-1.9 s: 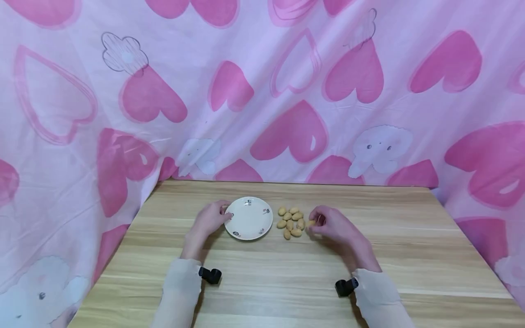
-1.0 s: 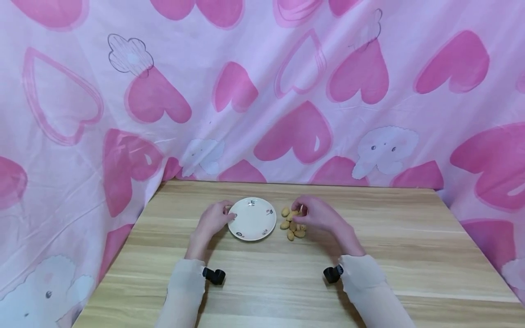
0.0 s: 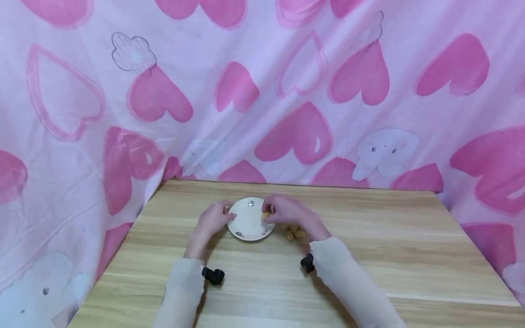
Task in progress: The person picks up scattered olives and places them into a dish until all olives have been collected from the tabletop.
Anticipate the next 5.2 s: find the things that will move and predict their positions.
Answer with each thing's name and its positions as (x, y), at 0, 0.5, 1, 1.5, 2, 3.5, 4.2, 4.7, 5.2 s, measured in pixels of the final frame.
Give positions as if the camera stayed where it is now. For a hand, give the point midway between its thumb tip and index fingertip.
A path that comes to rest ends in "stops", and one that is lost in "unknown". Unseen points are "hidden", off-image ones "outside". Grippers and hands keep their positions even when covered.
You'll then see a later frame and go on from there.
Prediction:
tan olive: (304, 226) (304, 226) (304, 226) (304, 226) (304, 226) (304, 226) (305, 225) (296, 220) (287, 218)
right hand: (264, 219) (261, 222) (263, 219) (278, 216) (289, 218) (305, 229) (307, 228) (297, 224) (287, 223)

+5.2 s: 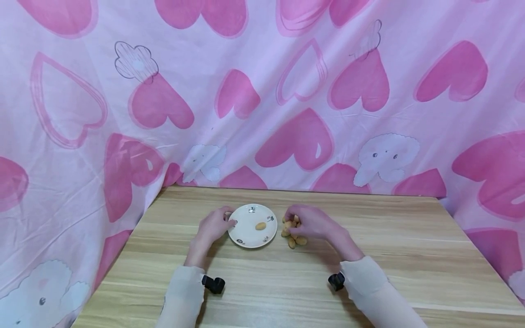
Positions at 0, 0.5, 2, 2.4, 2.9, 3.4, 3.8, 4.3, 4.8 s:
tan olive: (288, 224) (277, 224) (265, 231) stops
right hand: (288, 229) (278, 229) (276, 228) (287, 227) (298, 225) (305, 224) (306, 227) (305, 228) (302, 225)

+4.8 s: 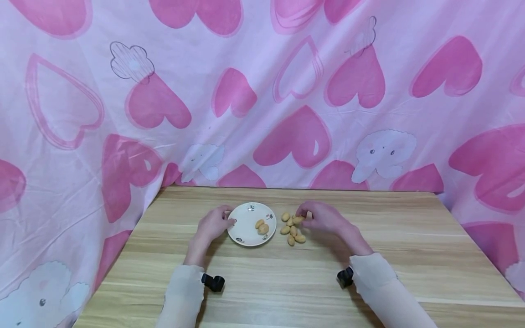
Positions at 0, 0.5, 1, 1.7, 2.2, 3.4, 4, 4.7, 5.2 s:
tan olive: (298, 220) (288, 216) (283, 215) (273, 215) (269, 215) (267, 220) stops
right hand: (300, 222) (291, 219) (285, 218) (275, 217) (270, 218) (285, 217) (294, 215) (298, 218) (293, 215)

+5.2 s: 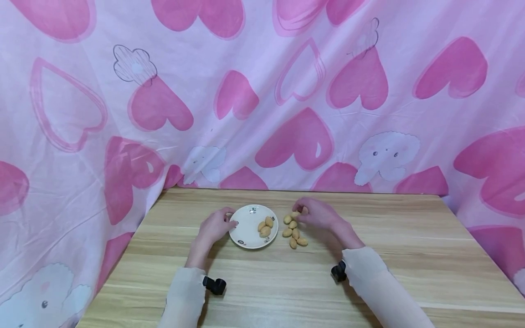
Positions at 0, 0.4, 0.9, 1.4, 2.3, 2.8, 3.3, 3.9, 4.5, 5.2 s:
tan olive: (295, 214) (286, 213) (277, 211) (269, 212) (261, 215) stops
right hand: (295, 217) (286, 215) (277, 214) (267, 215) (260, 216) (265, 215) (277, 215) (286, 219) (288, 220) (283, 220)

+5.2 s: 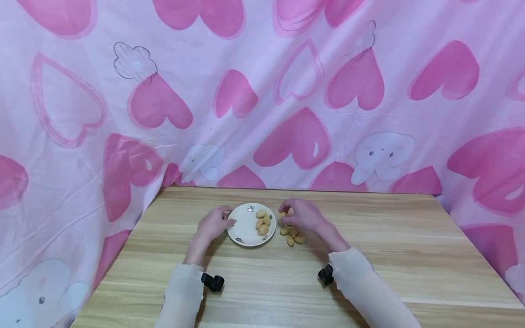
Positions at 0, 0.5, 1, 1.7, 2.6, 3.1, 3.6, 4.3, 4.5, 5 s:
tan olive: (281, 215) (265, 223) (251, 233) stops
tan olive: hidden hidden hidden hidden (290, 220) (289, 219) (277, 216) (255, 221) (253, 225) (252, 226)
right hand: (281, 218) (266, 226) (252, 235) (268, 225) (290, 221) (290, 220) (276, 217) (254, 222) stops

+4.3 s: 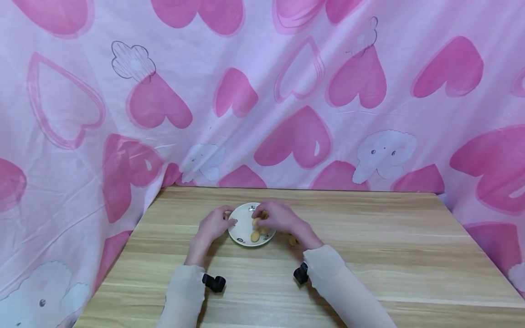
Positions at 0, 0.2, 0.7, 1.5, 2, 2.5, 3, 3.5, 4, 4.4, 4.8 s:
tan olive: (286, 230) (286, 230) (286, 230) (286, 230) (286, 230) (286, 230) (282, 224) (269, 220) (262, 218) (256, 217) (254, 218)
right hand: (255, 222) (252, 226) (252, 225) (278, 223) (285, 229) (286, 231) (282, 225) (272, 221) (262, 219) (254, 219) (253, 219)

